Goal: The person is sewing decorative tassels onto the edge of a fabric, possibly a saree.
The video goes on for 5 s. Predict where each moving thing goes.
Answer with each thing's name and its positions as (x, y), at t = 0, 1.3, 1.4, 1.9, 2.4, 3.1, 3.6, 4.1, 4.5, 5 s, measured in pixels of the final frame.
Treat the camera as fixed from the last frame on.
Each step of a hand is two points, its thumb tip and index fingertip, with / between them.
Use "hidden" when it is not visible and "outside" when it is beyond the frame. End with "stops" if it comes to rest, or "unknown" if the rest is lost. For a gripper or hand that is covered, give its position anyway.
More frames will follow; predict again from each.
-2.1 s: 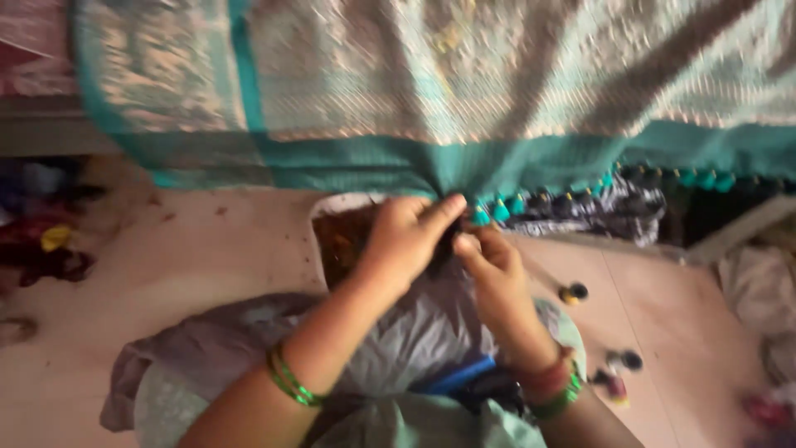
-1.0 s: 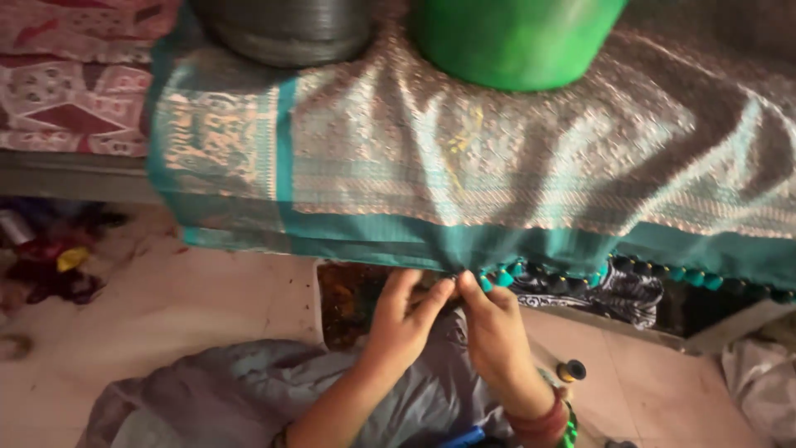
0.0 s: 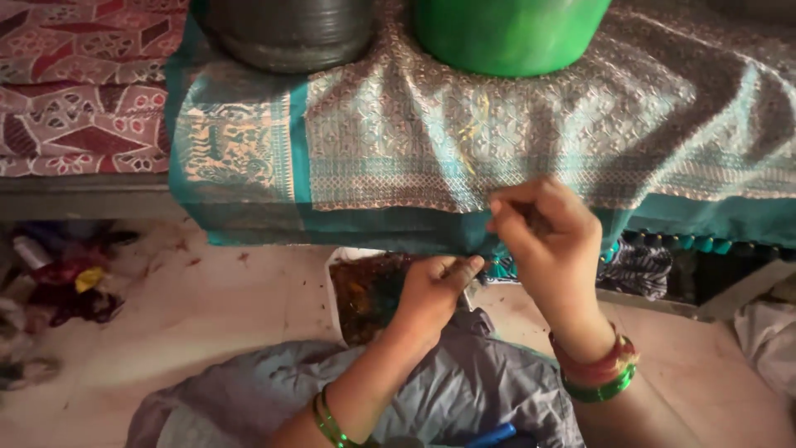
teal and gold saree: (460, 149) (448, 152) (439, 149) (432, 153) (420, 159) (432, 158) (442, 157) (441, 156) (430, 153) (440, 158)
black thread bundle: (470, 274) (483, 281) (482, 281) (475, 280) (464, 284) (443, 300) (439, 301) stops
gold thread strand: (470, 149) (476, 227) (464, 269) (485, 266) (451, 301) (428, 274) (385, 271) (405, 281) (413, 289) (424, 289)
left hand: (476, 263)/(479, 279) (475, 263)/(484, 273) (471, 261)/(481, 269) (461, 260)/(468, 266) (460, 260)/(469, 270) (464, 274)/(447, 285) (446, 273)/(453, 275) (449, 273)/(448, 271) (444, 274)/(447, 270) (444, 276)/(440, 267)
right hand: (499, 205)/(497, 201) (488, 321)/(489, 308) (499, 336)/(496, 325) (643, 326)/(625, 311) (476, 320)/(478, 280) (486, 258)/(485, 249) (435, 258)/(419, 248) (446, 251)/(446, 241) (480, 293)/(472, 284) (449, 249)/(440, 244)

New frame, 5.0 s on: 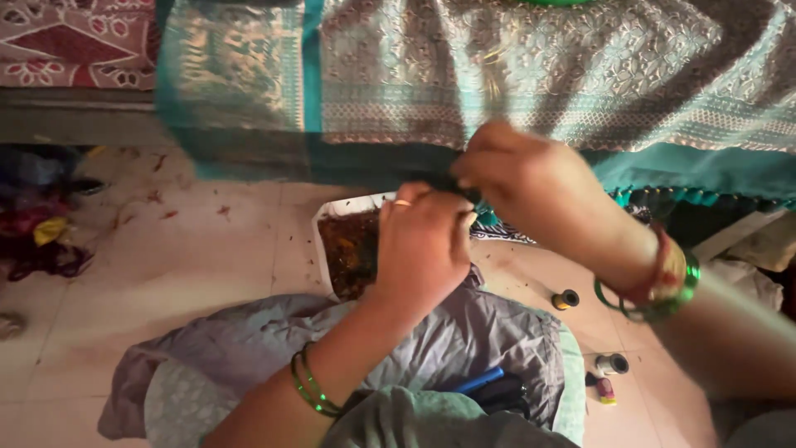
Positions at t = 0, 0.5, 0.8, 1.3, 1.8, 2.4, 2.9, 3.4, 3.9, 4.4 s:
black thread bundle: (448, 248) (450, 249) (450, 244) (464, 244) (466, 234) (478, 242) (475, 248) (478, 236) (482, 225) (475, 244)
left hand: (464, 217)/(460, 208) (466, 221)/(467, 214) (460, 212)/(454, 203) (480, 217)/(479, 212) (475, 200)/(467, 208) (492, 215)/(483, 214) (491, 220)/(487, 212) (473, 215)/(466, 215) (475, 236)/(479, 231) (470, 226)/(488, 201)
right hand: (478, 186)/(469, 180) (516, 235)/(504, 224) (476, 194)/(462, 189) (497, 210)/(499, 204) (493, 207)/(490, 215) (494, 206)/(497, 204) (516, 208)/(509, 197) (491, 213)/(485, 196) (504, 189)/(508, 186) (501, 224)/(498, 218)

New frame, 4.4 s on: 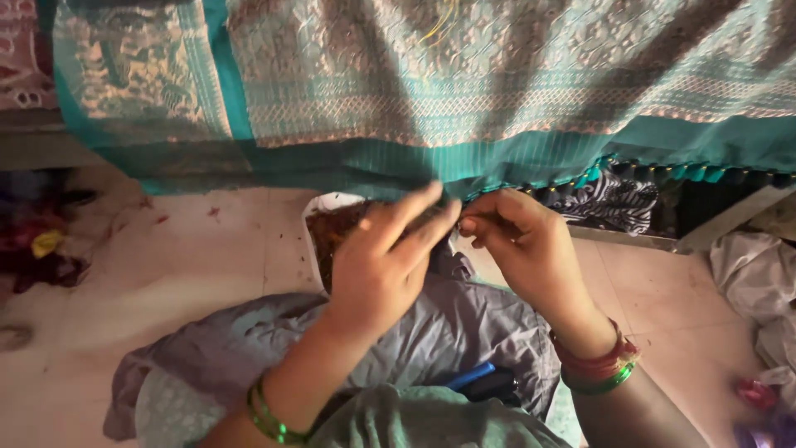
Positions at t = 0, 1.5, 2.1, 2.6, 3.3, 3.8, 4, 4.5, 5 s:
black thread bundle: (444, 249) (420, 254) (435, 249) (424, 237) (447, 243) (433, 217) (433, 217) hidden hidden
black-handled scissors: (491, 387) (491, 387) (491, 387) (491, 387) (491, 387) (491, 387) (491, 387) (490, 389) (563, 387)
gold thread strand: hidden (447, 208) (452, 217) (454, 220) (457, 223) (447, 225) (439, 232) hidden hidden
left hand: (430, 234)/(445, 207) (426, 203)/(423, 205) (447, 218)/(446, 216) (439, 224)/(429, 217) (432, 208)/(425, 209) (440, 246)/(439, 239) (435, 242)/(433, 239) (441, 199)/(438, 203) (436, 213)/(430, 210)
right hand: (470, 227)/(467, 221) (480, 217)/(466, 209) (468, 206)/(468, 183) (457, 216)/(450, 205) (489, 218)/(495, 217) (454, 278)/(451, 272) (483, 362)/(476, 349) (509, 428)/(496, 412) (590, 396)/(577, 385)

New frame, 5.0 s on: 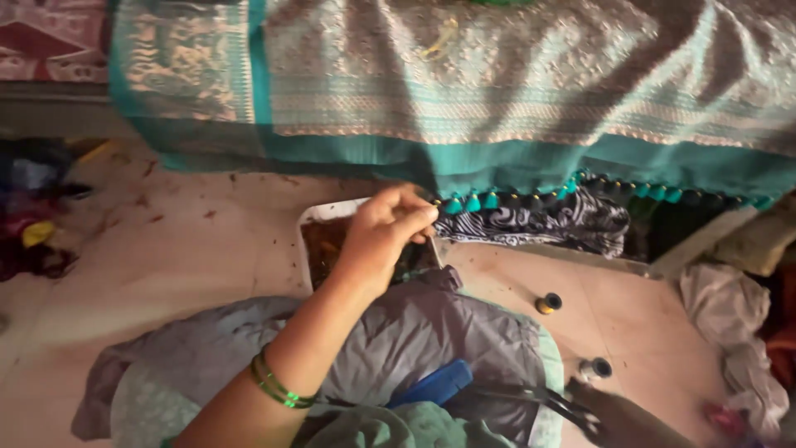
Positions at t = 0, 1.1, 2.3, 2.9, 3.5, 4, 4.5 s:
teal and gold saree: (423, 87) (416, 89) (425, 91) (425, 91) (425, 91) (428, 97) (413, 105)
black thread bundle: hidden (413, 244) (394, 269) (347, 345) (412, 260) (446, 227) (423, 253)
black-handled scissors: (547, 398) (570, 302) (525, 286) (492, 377) stops
left hand: (428, 213)/(422, 211) (438, 201)/(438, 210) (405, 245)/(416, 250) (343, 392)/(355, 399) (373, 258)/(372, 232) (438, 204)/(437, 213) (424, 229)/(431, 230)
right hand: (573, 408)/(561, 398) (596, 355)/(604, 338) (552, 331)/(555, 300) (470, 320)/(461, 313) (461, 256)/(453, 243) (511, 246)/(514, 235) (448, 242)/(441, 243)

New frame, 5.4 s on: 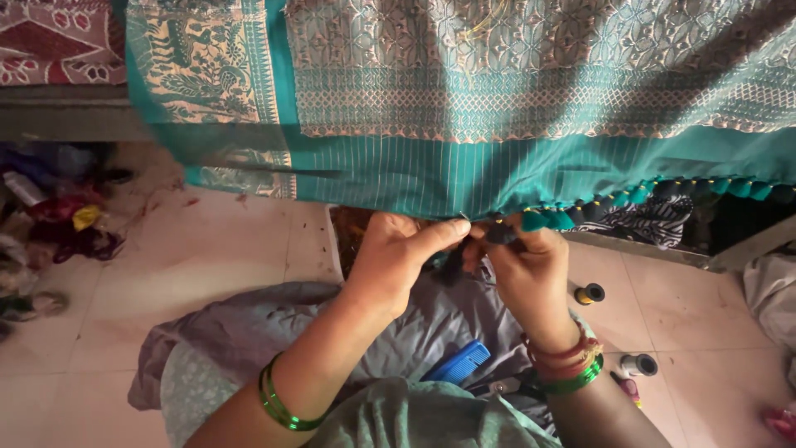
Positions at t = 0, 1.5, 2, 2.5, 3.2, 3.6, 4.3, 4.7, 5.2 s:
teal and gold saree: (454, 90) (457, 107) (463, 109) (460, 98) (455, 75) (455, 75) (458, 70) (465, 67) (482, 66)
black thread bundle: (445, 259) (479, 171) (522, 141) (489, 180) (451, 228) (439, 247) (475, 252) (455, 255) (457, 225)
thin metal crochet hook: (466, 218) (587, 97) hidden hidden hidden hidden hidden hidden hidden
left hand: (458, 225)/(460, 220) (451, 181)/(465, 202) (450, 177)/(460, 187) (454, 199)/(459, 191) (443, 230)/(453, 231) (439, 187)/(441, 191) (448, 195)/(454, 195) (455, 220)/(470, 208) (443, 219)/(449, 211)
right hand: (482, 233)/(476, 229) (604, 88)/(601, 93) unknown

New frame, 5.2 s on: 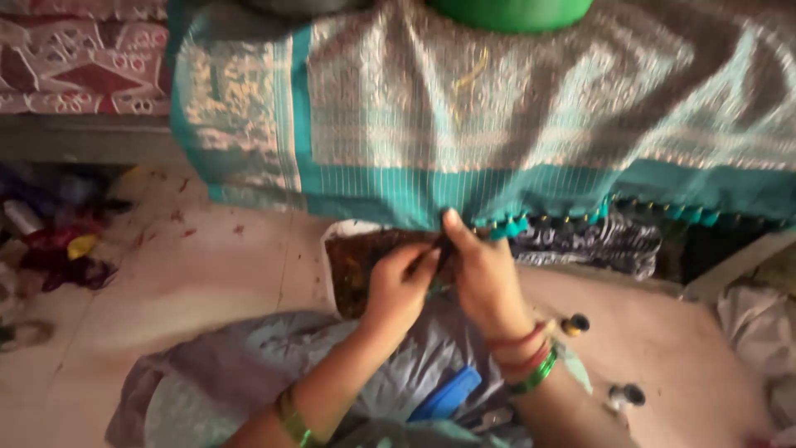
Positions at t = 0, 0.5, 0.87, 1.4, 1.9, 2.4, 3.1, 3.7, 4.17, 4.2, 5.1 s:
teal and gold saree: (460, 115) (456, 113) (469, 112) (466, 109) (467, 115) (464, 128) (442, 127) (448, 119) (452, 119) (453, 119) (450, 131)
black thread bundle: (444, 253) (441, 268) (449, 266) (452, 269) (447, 268) (449, 252) (443, 260) (427, 284) (413, 280) (412, 280) hidden
gold thread strand: (466, 77) (466, 77) (466, 77) (466, 77) (462, 227) (481, 240) (434, 282) (439, 231) (405, 267) (405, 267) (410, 251)
left hand: (431, 247)/(436, 240) (440, 241)/(448, 245) (441, 233)/(447, 246) (453, 237)/(461, 240) (454, 238)/(458, 246) (435, 234)/(440, 238) (435, 237)/(445, 246) (444, 246)/(441, 250) (420, 236)/(424, 231) (420, 235)/(421, 228) (431, 252)/(424, 245)
right hand: (452, 216)/(446, 220) (452, 241)/(445, 240) (471, 248)/(461, 273) (477, 164)/(491, 156) (485, 254)/(481, 255) (714, 293)/(693, 277) (448, 293)/(453, 254) (462, 212)/(459, 207) (410, 208)/(410, 207) (413, 208)/(413, 206) (434, 245)/(424, 239)

